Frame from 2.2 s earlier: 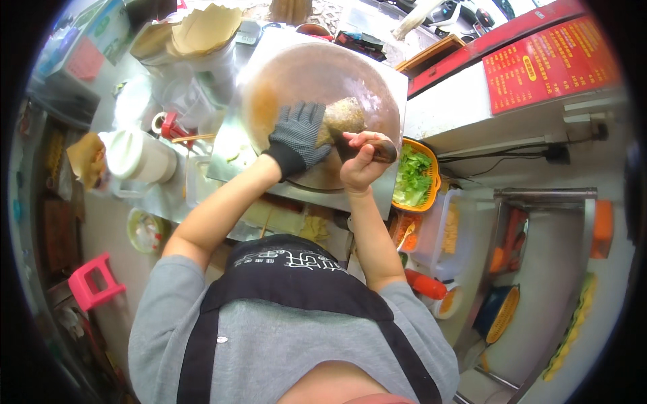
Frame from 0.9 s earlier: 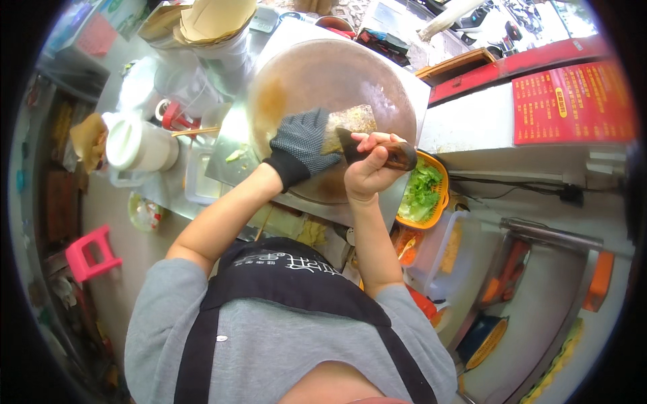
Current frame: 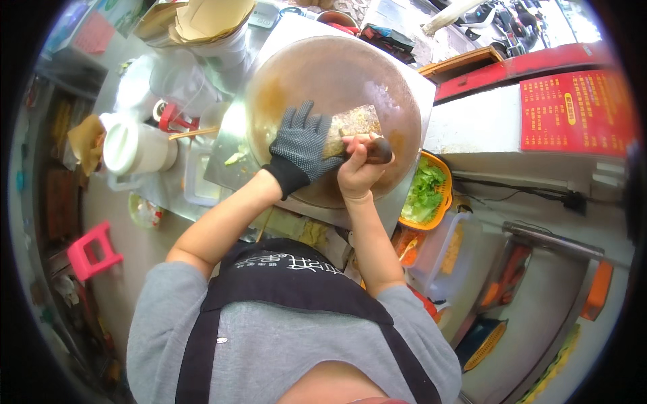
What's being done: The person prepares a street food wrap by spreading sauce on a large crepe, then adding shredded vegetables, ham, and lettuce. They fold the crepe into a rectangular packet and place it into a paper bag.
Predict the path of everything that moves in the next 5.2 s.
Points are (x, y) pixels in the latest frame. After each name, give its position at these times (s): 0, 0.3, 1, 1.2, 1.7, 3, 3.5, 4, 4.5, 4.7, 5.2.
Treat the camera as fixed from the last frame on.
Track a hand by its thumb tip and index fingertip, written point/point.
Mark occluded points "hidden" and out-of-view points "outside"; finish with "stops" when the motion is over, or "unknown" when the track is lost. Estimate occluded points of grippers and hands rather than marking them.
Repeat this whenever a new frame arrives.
metal spatula with wooden handle: (364, 149) (365, 144) (364, 138) (354, 128) (356, 126) (409, 201) (351, 180) (258, 37) (268, 16) outside (266, 45)
folded crepe wrap half: (328, 136) (328, 136) (328, 136) (328, 136) (328, 136) (328, 136) (331, 139) (226, 11) (234, 32) (220, 25) (216, 23)
left hand: (340, 155)/(327, 120) (341, 158)/(326, 121) (334, 156)/(328, 119) (335, 155)/(329, 120) (334, 161)/(317, 116) (294, 174)/(288, 120) (334, 159)/(327, 126) (236, 38)/(250, 24) (230, 48)/(254, 35) (227, 26)/(245, 11) outside
right hand: (360, 142)/(369, 133) (366, 137)/(374, 127) (365, 130)/(373, 122) (348, 119)/(354, 115) (363, 120)/(383, 105) (439, 223)/(439, 215) (374, 201)/(370, 194) (275, 36)/(280, 34) outside/(299, 3) outside (225, 43)/(226, 40)

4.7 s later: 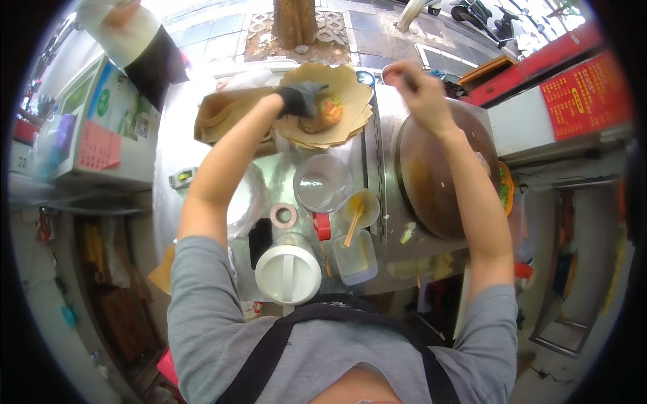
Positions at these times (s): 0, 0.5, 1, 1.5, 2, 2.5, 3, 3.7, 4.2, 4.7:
metal spatula with wooden handle: (406, 81) (399, 132) (395, 126) (330, 89) (269, 76) (389, 206) (500, 232) (482, 191) (356, 116) (497, 198)
folded crepe wrap half: (323, 114) (322, 114) (323, 109) hidden hidden hidden hidden (233, 193) stops
folded crepe wrap half: (483, 167) (483, 167) (483, 167) (483, 167) (483, 167) (483, 167) (483, 167) (474, 159) (324, 98) (317, 97)
brown paper bag: (326, 103) (322, 105) (324, 104) (311, 103) (261, 104) (223, 190) (228, 195) stops
left hand: (315, 110)/(323, 89) (306, 69)/(304, 59) (319, 89)/(314, 86) (320, 111)/(314, 74) (278, 69)/(266, 38) (216, 177)/(207, 159) (309, 136)/(302, 113) (468, 168)/(463, 139) (324, 97)/(314, 91) (336, 95)/(323, 82)
right hand: (393, 80)/(390, 74) (349, 136)/(345, 131) (347, 116)/(341, 105) (328, 94)/(333, 85) (272, 74)/(277, 60) (438, 131)/(418, 130) (513, 250)/(506, 243) (485, 192)/(478, 185) (366, 103)/(354, 106) (519, 198)/(510, 196)

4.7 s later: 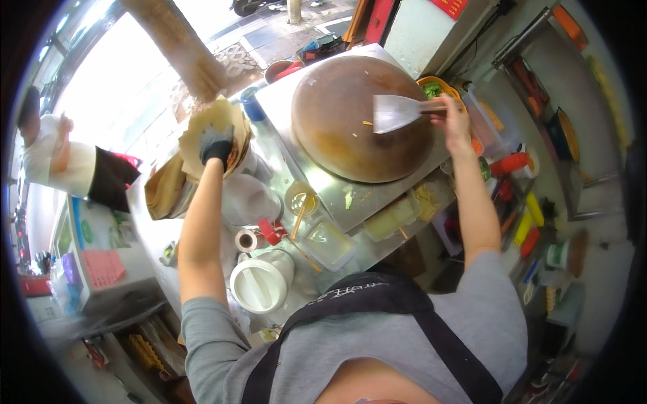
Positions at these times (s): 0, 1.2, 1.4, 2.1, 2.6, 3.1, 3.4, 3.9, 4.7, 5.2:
metal spatula with wooden handle: (414, 110) (519, 203) (514, 210) (515, 220) hidden hidden hidden hidden hidden hidden
folded crepe wrap half: (214, 136) (218, 152) stops
brown paper bag: (193, 251) (193, 251) (193, 251) (193, 251) (193, 251) (193, 251) (193, 251) (193, 251) (200, 236) (147, 275)
left hand: (229, 125)/(217, 121) (218, 122)/(214, 112) (284, 144)/(281, 137) (396, 210)/(390, 203) (366, 267)/(371, 254) (333, 337)/(334, 323) (270, 364)/(269, 353) (196, 307)/(195, 293) (215, 240)/(193, 231) (142, 268)/(145, 260)
right hand: (444, 94)/(434, 99) (519, 204)/(510, 206) (513, 224)/(504, 224) (496, 206)/(496, 202) (365, 255)/(360, 251) (301, 254)/(302, 254) (307, 251)/(305, 240) (294, 193)/(282, 188) (212, 240)/(204, 233) (207, 311)/(202, 304)

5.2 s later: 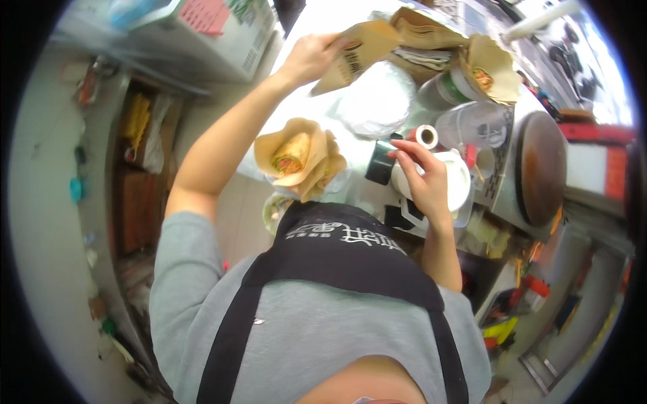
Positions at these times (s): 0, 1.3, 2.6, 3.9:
brown paper bag: (356, 55) (386, 101) stops
left hand: (347, 43)/(346, 43) (250, 149)/(252, 142) (290, 140)/(287, 139) (275, 181)/(265, 170)
right hand: (402, 153)/(397, 142) (350, 149)/(348, 144) (334, 136)/(335, 135) (330, 154)/(330, 120)

